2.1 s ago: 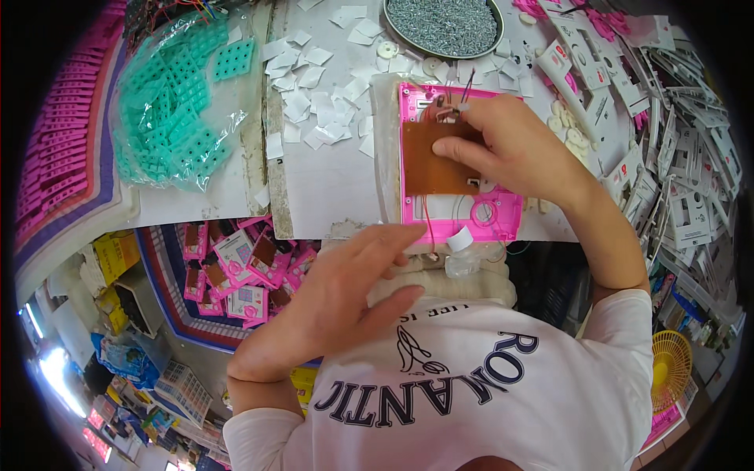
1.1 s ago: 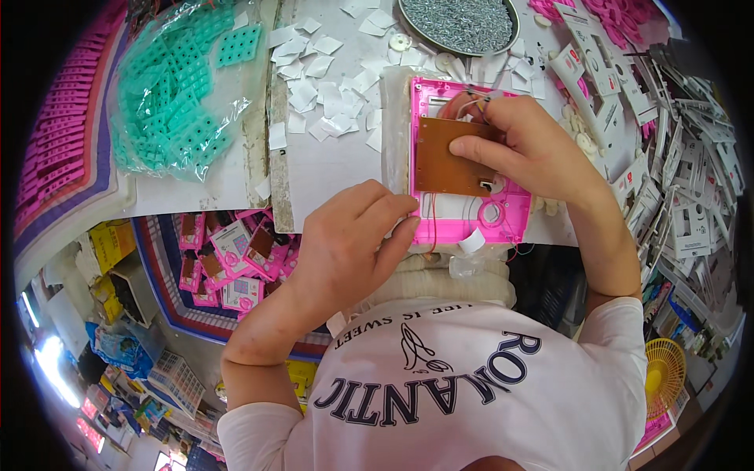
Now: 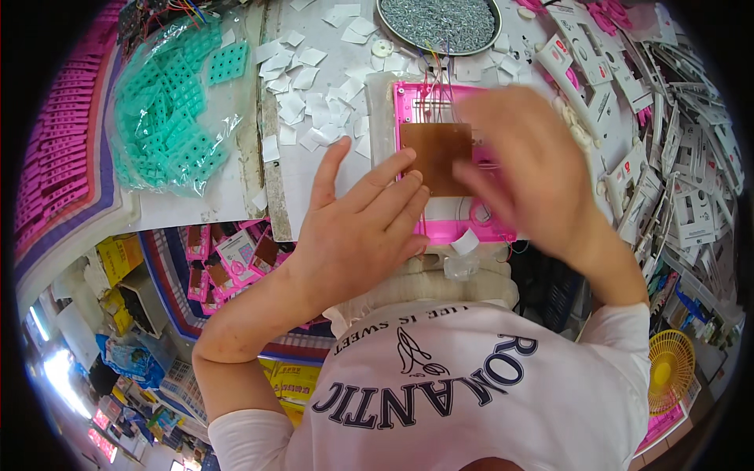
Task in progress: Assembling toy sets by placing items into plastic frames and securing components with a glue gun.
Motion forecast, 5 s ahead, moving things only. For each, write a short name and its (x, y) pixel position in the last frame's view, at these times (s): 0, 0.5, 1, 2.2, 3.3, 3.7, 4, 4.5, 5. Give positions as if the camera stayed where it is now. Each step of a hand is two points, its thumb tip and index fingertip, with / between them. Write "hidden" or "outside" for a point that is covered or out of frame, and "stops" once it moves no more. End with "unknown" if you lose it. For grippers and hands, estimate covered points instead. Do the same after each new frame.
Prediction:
gray electric screwdriver: (639, 7) (639, 7) (656, 37) (678, 227) (676, 218) (656, 209) (634, 228) (658, 254) (643, 199)
left hand: (412, 239)/(421, 197) (411, 59)/(405, 48) (434, 16)/(419, 16) (448, 191)/(445, 189) (449, 188)/(446, 181) (418, 12)/(406, 9) (425, 7)/(415, 10) (421, 190)/(422, 183) (418, 188)/(406, 166)
right hand: (463, 175)/(461, 117) (453, 237)/(446, 179) unknown

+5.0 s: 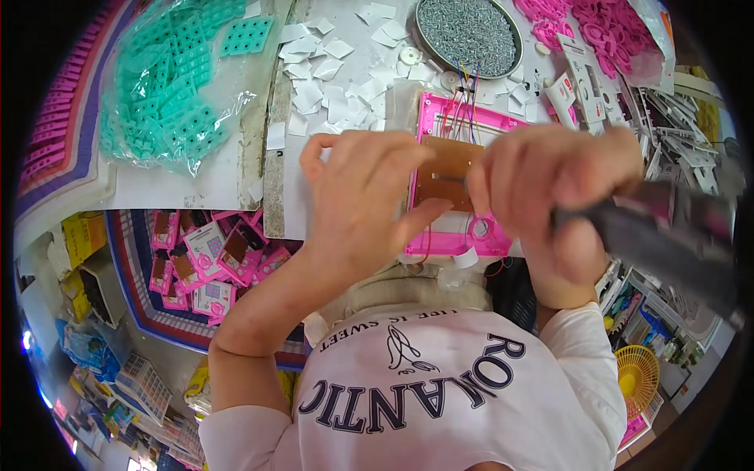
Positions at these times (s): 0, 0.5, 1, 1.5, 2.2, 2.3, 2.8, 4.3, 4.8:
gray electric screwdriver: (636, 230) (611, 173) hidden hidden (661, 116) stops
left hand: (425, 198)/(422, 176) (418, 250)/(413, 243) (379, 193)/(377, 182) (423, 221)/(430, 214) (430, 217)/(434, 214) (427, 216)/(435, 212) (419, 221)/(429, 213) (424, 218)/(433, 205) (428, 211)/(435, 200)
right hand: (572, 254)/(566, 179) (431, 185)/(467, 140) (494, 260)/(508, 223) (456, 214)/(457, 206) (457, 216)/(460, 213) (456, 214)/(458, 212) (457, 214)/(456, 208) (455, 239)/(460, 220) (449, 251)/(444, 235)

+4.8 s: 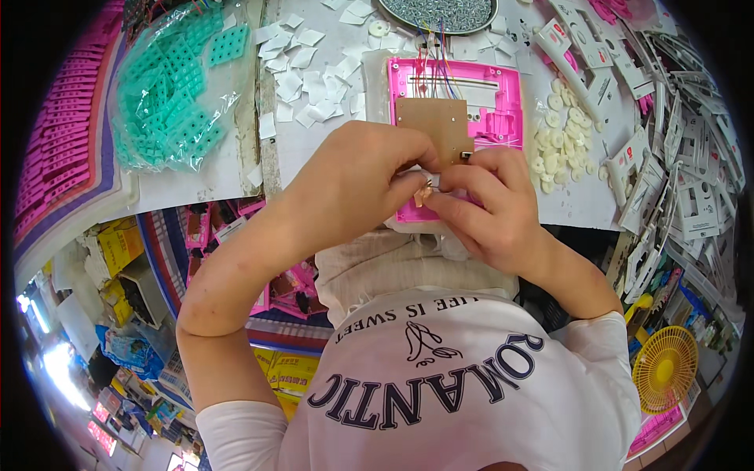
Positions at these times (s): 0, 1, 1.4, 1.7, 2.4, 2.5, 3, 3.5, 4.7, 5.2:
left hand: (418, 176)/(425, 164) (369, 199)/(361, 205) (395, 158)/(412, 175) (409, 167)/(425, 167) (410, 220)/(424, 170) (408, 219)/(423, 170) (402, 221)/(429, 176) (404, 223)/(433, 177) (460, 249)/(482, 215) (460, 240)/(482, 204)
right hand: (448, 218)/(438, 199) (455, 215)/(427, 182) (438, 242)/(422, 177) (456, 234)/(441, 180) (490, 163)/(485, 138) (494, 190)/(488, 166) (512, 202)/(508, 186) (502, 224)/(506, 212) (510, 256)/(498, 212) (456, 87)/(470, 83)

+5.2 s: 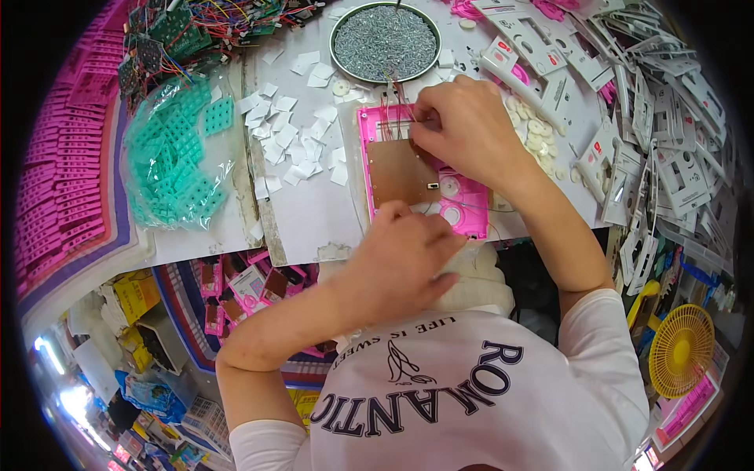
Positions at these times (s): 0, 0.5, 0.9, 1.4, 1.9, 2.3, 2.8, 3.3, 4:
left hand: (438, 265)/(452, 230) (395, 111)/(381, 89) (372, 112)/(362, 104) (336, 141)/(331, 131) (384, 115)/(385, 102) (405, 125)/(404, 117) (424, 139)/(420, 135) (433, 158)/(430, 148) (423, 134)/(420, 126)
right hand: (415, 128)/(428, 121) (425, 125)/(428, 123) (438, 135)/(440, 126) (435, 137)/(411, 123) (440, 113)/(429, 100) (446, 156)/(445, 149) (452, 190)/(455, 180) (456, 185)/(460, 177) (441, 153)/(448, 145)

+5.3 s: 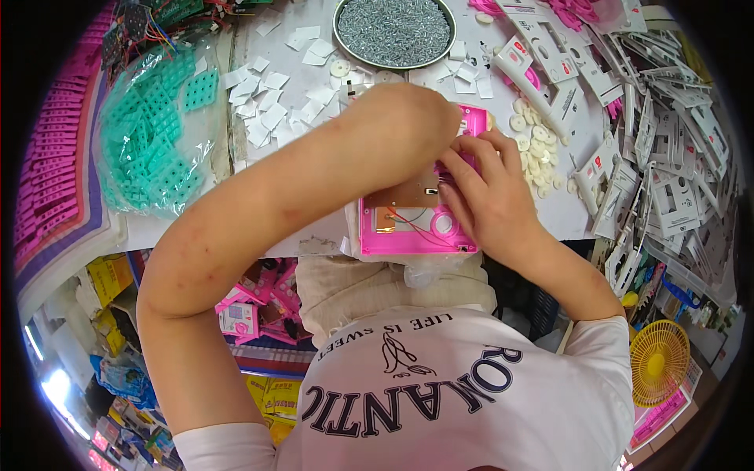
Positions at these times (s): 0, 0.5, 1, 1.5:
left hand: (433, 135)/(431, 126) (361, 77)/(347, 70) (408, 131)/(424, 84) (409, 129)/(403, 120)
right hand: (448, 188)/(442, 147) (446, 203)/(447, 153) (432, 132)/(429, 115) (450, 123)/(448, 106)

